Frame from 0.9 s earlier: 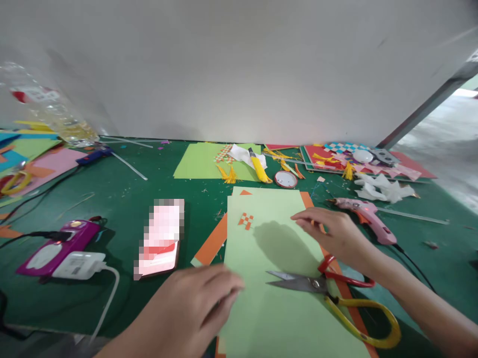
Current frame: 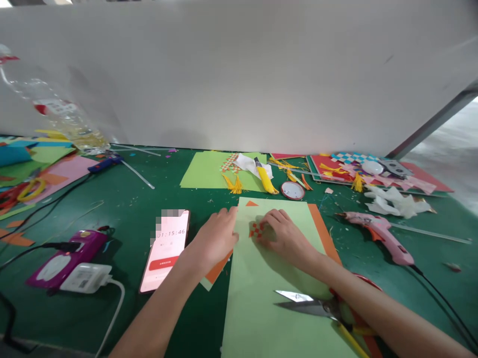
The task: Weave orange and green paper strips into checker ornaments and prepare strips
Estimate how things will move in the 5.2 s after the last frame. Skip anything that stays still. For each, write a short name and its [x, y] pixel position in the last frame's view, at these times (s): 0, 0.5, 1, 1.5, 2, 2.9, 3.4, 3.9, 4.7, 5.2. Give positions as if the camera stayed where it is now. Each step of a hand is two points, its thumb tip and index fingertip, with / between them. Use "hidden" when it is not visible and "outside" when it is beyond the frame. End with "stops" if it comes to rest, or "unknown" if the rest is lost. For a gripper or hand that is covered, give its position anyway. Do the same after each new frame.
wide orange paper strip: [219, 267] [219, 267] [225, 271] [260, 202] [267, 214] [268, 201] [266, 200] [267, 202] [267, 214] [269, 214]
light green paper strip: [206, 284] [206, 284] [213, 294] [281, 212] [294, 219] [287, 208] [284, 203] [288, 208] [316, 234] [320, 257]
cluster of small orange paper bits: [255, 230] [257, 231] [260, 233] [276, 221] [281, 222] [295, 223] stops
left hand: [235, 228]/[240, 214] [233, 247]/[235, 229] [237, 247]/[233, 220] [258, 209]/[252, 190] [276, 217]/[276, 217] [278, 211]/[281, 218] [277, 212]/[275, 227] [279, 215]/[276, 231] [297, 227]/[305, 236] [317, 254]/[309, 264]
right hand: [259, 238]/[262, 230] [260, 236]/[261, 229] [261, 237]/[261, 230] [272, 219]/[273, 212] [282, 204]/[284, 213] [280, 205]/[286, 212] [288, 194]/[288, 204] [321, 175]/[322, 181] [301, 214]/[289, 218] [312, 230]/[298, 234]

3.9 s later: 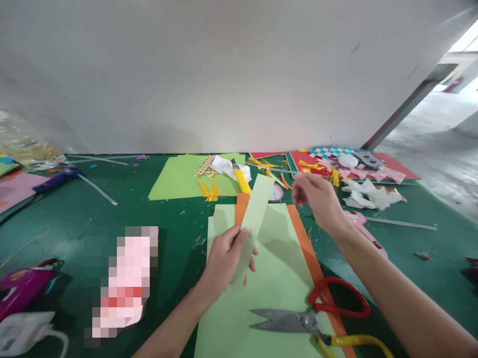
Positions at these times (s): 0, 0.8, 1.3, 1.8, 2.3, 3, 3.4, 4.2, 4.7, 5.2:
wide orange paper strip: [241, 212] [242, 225] stops
light green paper strip: [252, 227] [267, 232] [268, 256] [270, 256] [263, 268] [261, 270] [259, 270] [257, 280] [252, 297] [252, 299]
left hand: [251, 228]/[250, 246] [266, 246]/[278, 252] [288, 274]/[282, 284] [293, 281]/[284, 277] [287, 276]/[282, 275] [290, 272]/[283, 278] [285, 266]/[281, 270] [284, 261]/[278, 275] stops
right hand: [293, 180]/[295, 186] [268, 232]/[258, 235] [282, 248]/[269, 251] [276, 253]/[267, 249] [283, 246]/[270, 245] [276, 246]/[273, 247] [275, 243]/[273, 248] [273, 249]/[277, 259] [273, 253]/[278, 267] [275, 252]/[275, 261]

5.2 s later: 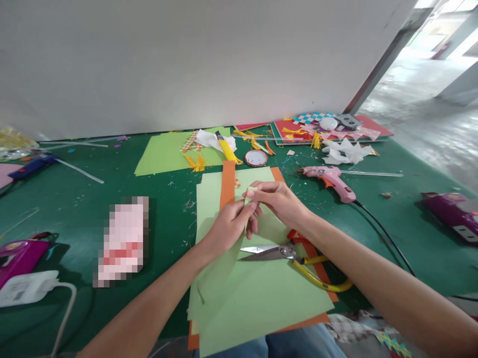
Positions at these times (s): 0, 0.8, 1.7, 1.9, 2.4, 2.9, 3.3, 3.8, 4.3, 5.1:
light green paper strip: [235, 242] [247, 215] [246, 214] [247, 213] [252, 207] [255, 197] [257, 196] [260, 192] [261, 189] [269, 171]
left hand: [257, 203]/[258, 219] [261, 208]/[260, 228] [258, 205]/[257, 224] [259, 205]/[259, 224] [259, 206]/[260, 225] [259, 206]/[261, 225] [260, 207]/[261, 227] stops
right hand: [249, 194]/[250, 203] [265, 174]/[265, 177] [252, 193]/[256, 199] [253, 190]/[260, 198] [251, 196]/[255, 202] [250, 198]/[258, 205] [249, 198]/[262, 204] [253, 192]/[263, 199] [254, 197]/[263, 204] [257, 192]/[266, 199]

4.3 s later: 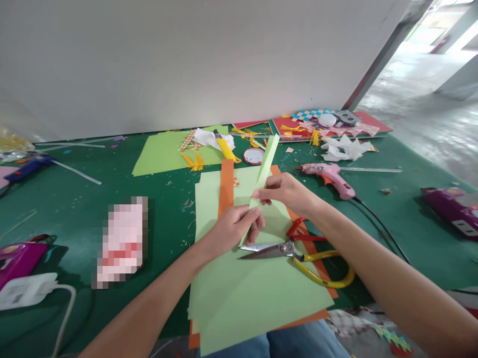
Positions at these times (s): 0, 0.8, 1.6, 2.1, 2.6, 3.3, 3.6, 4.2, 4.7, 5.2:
light green paper strip: [260, 187] [267, 169] [272, 159] [279, 157] [287, 149] [288, 150] [287, 148] [280, 154] [283, 152] [287, 152]
left hand: [261, 209]/[261, 229] [260, 207]/[261, 228] [260, 207]/[261, 227] [261, 207]/[263, 225] [258, 205]/[244, 203] [253, 201]/[245, 205] [249, 198]/[246, 203] [259, 204]/[259, 210] stops
right hand: [253, 196]/[262, 202] [256, 190]/[265, 197] [257, 193]/[261, 200] [257, 193]/[262, 199] [260, 186]/[261, 191] [260, 187]/[264, 194] [261, 184]/[264, 190] [254, 193]/[257, 197] stops

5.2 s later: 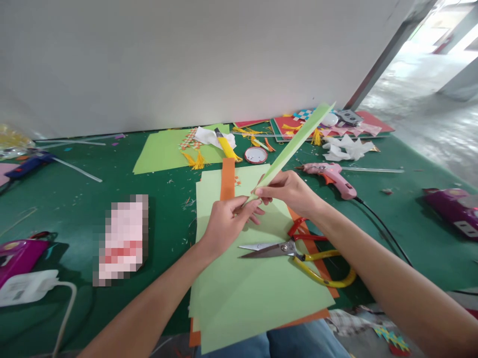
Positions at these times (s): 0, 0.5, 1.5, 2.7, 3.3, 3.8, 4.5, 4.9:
light green paper strip: [290, 150] [290, 149] [280, 157] [257, 191] [257, 191] [258, 192] stops

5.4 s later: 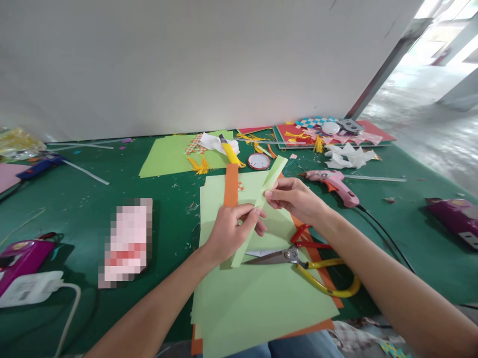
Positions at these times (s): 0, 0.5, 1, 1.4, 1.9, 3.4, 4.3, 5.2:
light green paper strip: [259, 206] [252, 215] [248, 234] [248, 242] [252, 246] [244, 250] [240, 255] [241, 264]
left hand: [262, 210]/[266, 223] [260, 210]/[267, 223] [261, 210]/[264, 228] [265, 212]/[265, 232] [264, 211]/[270, 222] [262, 210]/[266, 228] [267, 217]/[268, 235] [269, 217]/[270, 233]
right hand: [265, 195]/[271, 200] [261, 202]/[267, 206] [260, 202]/[268, 205] [265, 193]/[275, 198] [260, 200]/[270, 204] [266, 189]/[270, 197] [271, 209]/[276, 211] [263, 206]/[268, 211]

